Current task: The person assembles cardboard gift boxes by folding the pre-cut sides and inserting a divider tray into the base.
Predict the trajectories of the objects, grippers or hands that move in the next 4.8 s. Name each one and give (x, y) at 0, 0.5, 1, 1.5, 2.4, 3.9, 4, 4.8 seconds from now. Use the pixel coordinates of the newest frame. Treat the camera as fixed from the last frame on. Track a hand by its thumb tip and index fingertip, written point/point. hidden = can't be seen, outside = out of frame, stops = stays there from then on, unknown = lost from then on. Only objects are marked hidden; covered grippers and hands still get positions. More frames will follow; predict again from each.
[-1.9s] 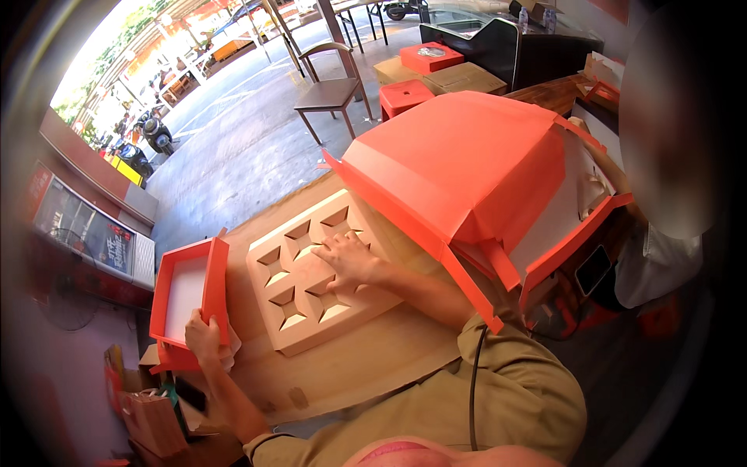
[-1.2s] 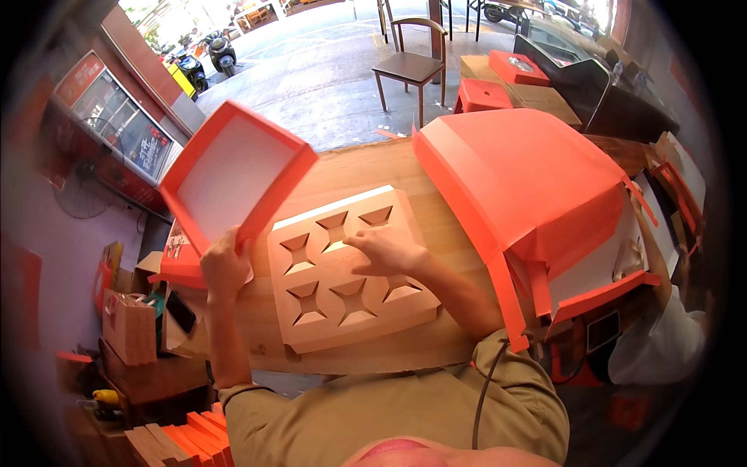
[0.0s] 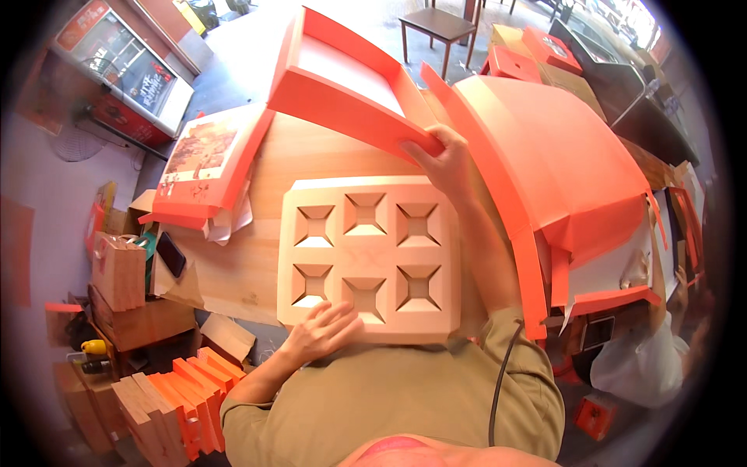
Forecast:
red cardboard box base with white interior: (348, 84) (408, 83) (395, 75) (366, 129) (368, 134) (358, 113) (358, 114) (365, 128)
tan six-pocket divider tray: (366, 257) (301, 190) (199, 160) (205, 155) (195, 162) stops
left hand: (350, 332)/(358, 320) (268, 230)/(284, 221) (191, 189)/(189, 175) (189, 201)/(192, 190) (308, 184)/(313, 167) (374, 187)/(353, 189) (374, 187)/(352, 190) (378, 191)/(358, 169)
right hand: (402, 144)/(419, 140) (429, 127)/(436, 135) (395, 165)/(421, 156) (389, 192)/(403, 180) (383, 198)/(382, 189) (423, 134)/(425, 110) (423, 134)/(425, 111) (422, 140)/(430, 121)

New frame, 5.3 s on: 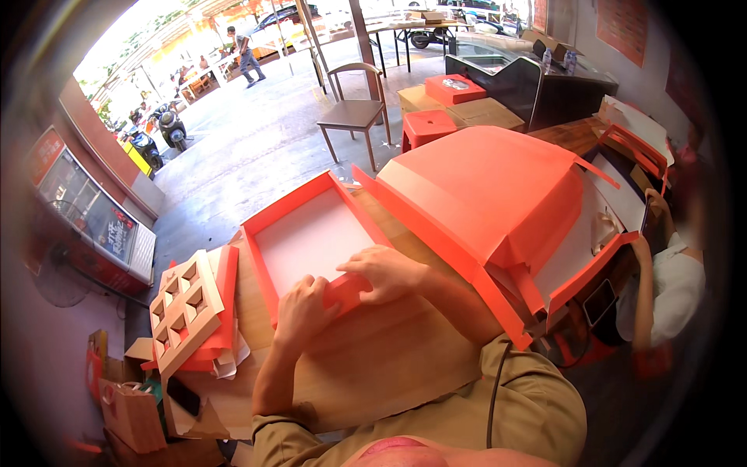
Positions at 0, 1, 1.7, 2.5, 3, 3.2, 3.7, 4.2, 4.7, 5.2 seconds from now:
red cardboard box base with white interior: (315, 246) (316, 246) (310, 247) (335, 268) (314, 252) (310, 257) (317, 276) (315, 260) (310, 255) (295, 246)
left hand: (337, 305)/(323, 290) (304, 288)/(299, 281) (273, 297)/(278, 288) (316, 336)/(319, 333) (335, 311)/(320, 306) (351, 314)/(335, 296) (372, 367)/(369, 321) (369, 347)/(343, 320) (352, 338)/(338, 317) (338, 290)/(325, 290)
right hand: (362, 288)/(344, 269) (379, 270)/(378, 268) (367, 249)/(367, 254) (388, 214)/(374, 206) (366, 245)/(371, 200) (352, 251)/(377, 194) (362, 227)/(383, 187) (363, 243)/(369, 200) (356, 255)/(353, 209) (349, 287)/(345, 277)

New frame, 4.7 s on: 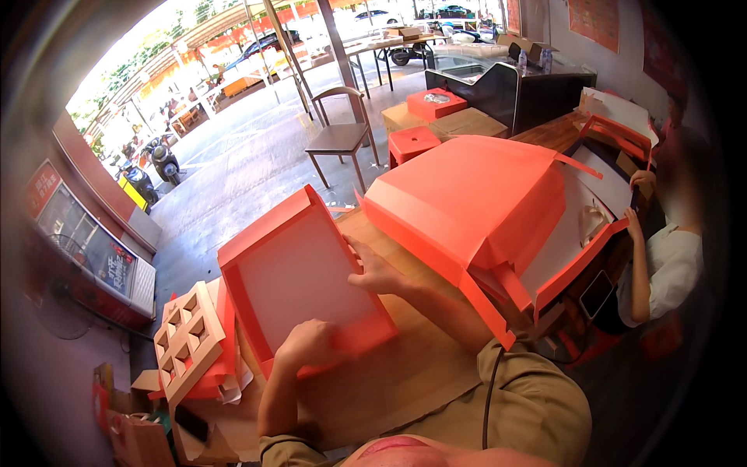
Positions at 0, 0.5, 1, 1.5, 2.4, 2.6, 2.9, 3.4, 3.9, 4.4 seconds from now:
red cardboard box base with white interior: (303, 280) (288, 273) (286, 270) (291, 265) (300, 269) (298, 268) (298, 268) (295, 263) stops
left hand: (351, 357)/(335, 337) (334, 312)/(321, 313) (312, 310)/(306, 316) (342, 321)/(335, 326) (358, 347)/(341, 326) (356, 346)/(339, 321) (356, 346)/(339, 317) (358, 346)/(347, 317) (318, 306)/(317, 301) (317, 302)/(318, 302)
right hand: (347, 277)/(341, 233) (343, 308)/(339, 298) (352, 290)/(350, 283) (379, 285)/(375, 286) (384, 319)/(375, 294) (380, 320)/(369, 295) (347, 308)/(341, 300) (346, 291)/(331, 272) (343, 297)/(325, 280) (342, 297)/(326, 284)

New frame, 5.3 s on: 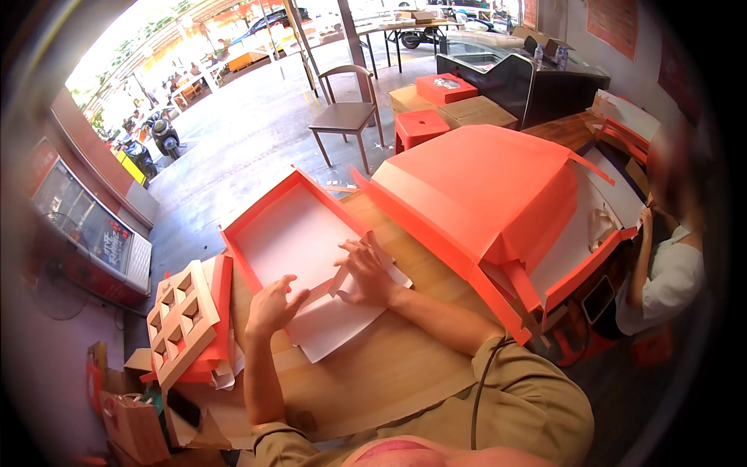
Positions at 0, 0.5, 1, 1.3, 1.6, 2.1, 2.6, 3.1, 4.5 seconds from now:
red cardboard box base with white interior: (299, 243) (293, 243) (298, 249) (305, 253) (303, 253) (282, 260) (289, 258) (300, 267) (307, 265)
left hand: (301, 292)/(292, 278) (254, 298)/(260, 284) (259, 298)/(260, 288) (282, 306)/(282, 303) (275, 309)/(278, 306) (264, 309)/(266, 306) (297, 303)/(297, 298) (332, 304)/(317, 304) (337, 311)/(309, 322)
right hand: (340, 286)/(338, 264) (340, 281)/(336, 269) (329, 314)/(331, 306) (341, 335)/(341, 305) (351, 344)/(349, 323) (364, 298)/(355, 285) (383, 282)/(370, 263) (386, 249)/(381, 239) (349, 307)/(356, 289)

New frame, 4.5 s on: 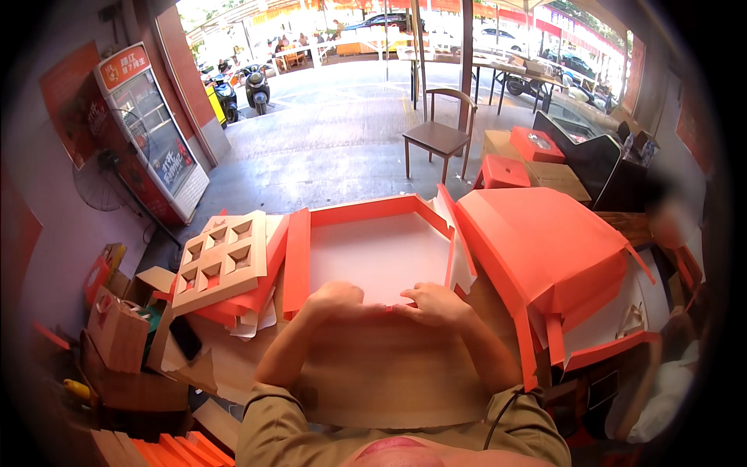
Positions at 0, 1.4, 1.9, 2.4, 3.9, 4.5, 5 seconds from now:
left hand: (384, 309)/(350, 309) (357, 302)/(341, 286) (312, 276)/(306, 250) (271, 259)/(274, 239) (292, 269)/(296, 252) (293, 267)/(294, 244) (283, 249)/(281, 240)
right hand: (397, 309)/(406, 297) (415, 312)/(411, 304) (416, 312)/(412, 304) (411, 314)/(411, 304) (403, 314)/(415, 299) unknown

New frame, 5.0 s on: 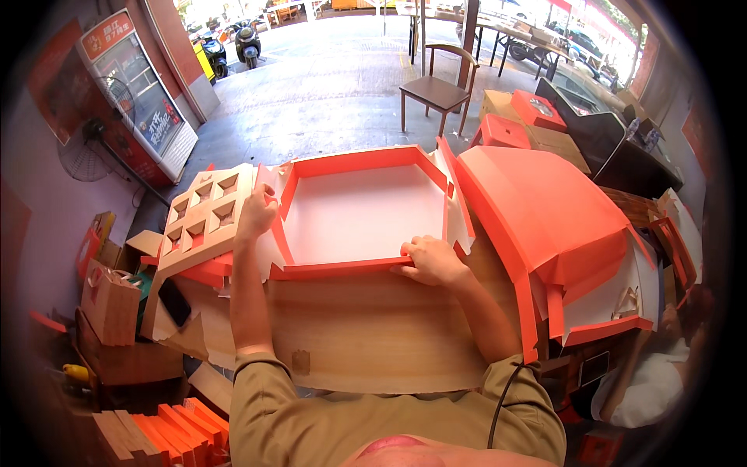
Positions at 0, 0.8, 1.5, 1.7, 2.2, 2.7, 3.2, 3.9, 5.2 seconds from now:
left hand: (272, 203)/(271, 193) (288, 216)/(285, 195) (370, 269)/(361, 260) (357, 271)/(360, 260) (354, 264)/(357, 255) (336, 231)/(319, 218) (292, 225)/(282, 215) (292, 223)/(283, 218) (234, 310)/(226, 298)
right hand: (399, 271)/(410, 255) (394, 256)/(405, 260) (431, 218)/(430, 203) (437, 209)/(442, 191) (444, 214)/(448, 188) (437, 219)/(440, 180) (424, 238)/(431, 213) (428, 243)/(428, 235) (442, 283)/(431, 268)

